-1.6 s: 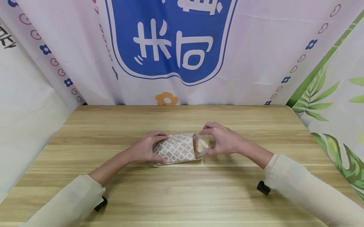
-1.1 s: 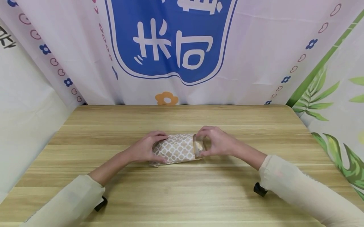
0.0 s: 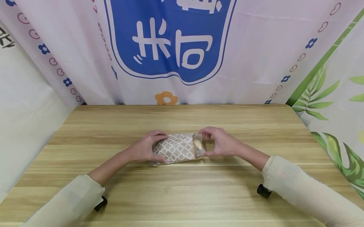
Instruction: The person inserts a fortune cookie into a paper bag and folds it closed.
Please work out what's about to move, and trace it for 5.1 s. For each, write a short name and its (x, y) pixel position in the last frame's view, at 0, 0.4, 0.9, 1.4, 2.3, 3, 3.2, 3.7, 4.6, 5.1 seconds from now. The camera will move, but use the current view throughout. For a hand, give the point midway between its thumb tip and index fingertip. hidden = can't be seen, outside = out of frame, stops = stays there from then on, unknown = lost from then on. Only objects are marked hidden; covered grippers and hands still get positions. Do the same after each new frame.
right hand: (196, 144) (193, 145) (192, 145) (190, 146) (191, 146) (191, 147) (191, 146) (192, 146) (188, 145) (188, 144)

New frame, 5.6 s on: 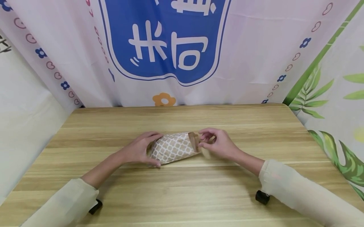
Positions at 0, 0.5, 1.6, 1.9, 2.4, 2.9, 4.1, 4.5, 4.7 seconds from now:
tan and white patterned paper bag: (173, 148) (175, 147) (179, 147) (182, 146) (187, 145) (189, 146) (189, 133) stops
left hand: (158, 149) (159, 143) (165, 140) (169, 140) (173, 138) (174, 136) (175, 126) (178, 130) (178, 130)
right hand: (194, 140) (198, 142) (194, 138) (194, 136) (194, 133) (195, 132) (195, 122) (195, 125) (193, 127)

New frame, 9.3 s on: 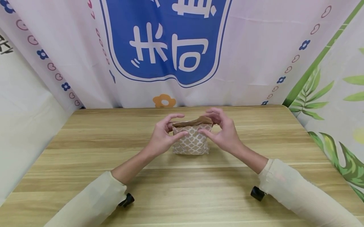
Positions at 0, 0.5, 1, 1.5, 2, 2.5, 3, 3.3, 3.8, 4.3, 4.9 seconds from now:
tan and white patterned paper bag: (191, 138) (192, 139) (191, 139) (192, 138) (192, 139) (192, 139) (192, 140) (192, 141) (193, 143) (193, 145) (193, 148)
right hand: (197, 122) (194, 129) (193, 132) (193, 127) (195, 123) (194, 123) (194, 123) (195, 123) (195, 123) (195, 124) (200, 128)

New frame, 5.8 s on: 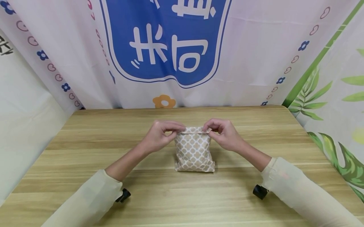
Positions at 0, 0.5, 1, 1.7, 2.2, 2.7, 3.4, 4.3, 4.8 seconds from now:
left hand: (176, 131) (179, 131) (181, 128) (182, 130) (181, 130) (181, 130) (178, 130) (179, 127) (191, 127)

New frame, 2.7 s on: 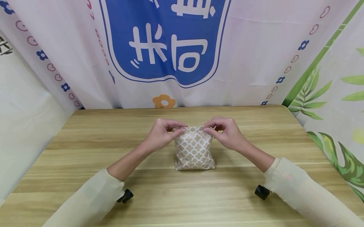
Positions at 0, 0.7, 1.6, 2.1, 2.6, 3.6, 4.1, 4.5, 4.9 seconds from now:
left hand: (181, 129) (178, 130) (179, 127) (191, 127) (196, 126) (198, 126) (198, 126) (197, 126) (194, 127)

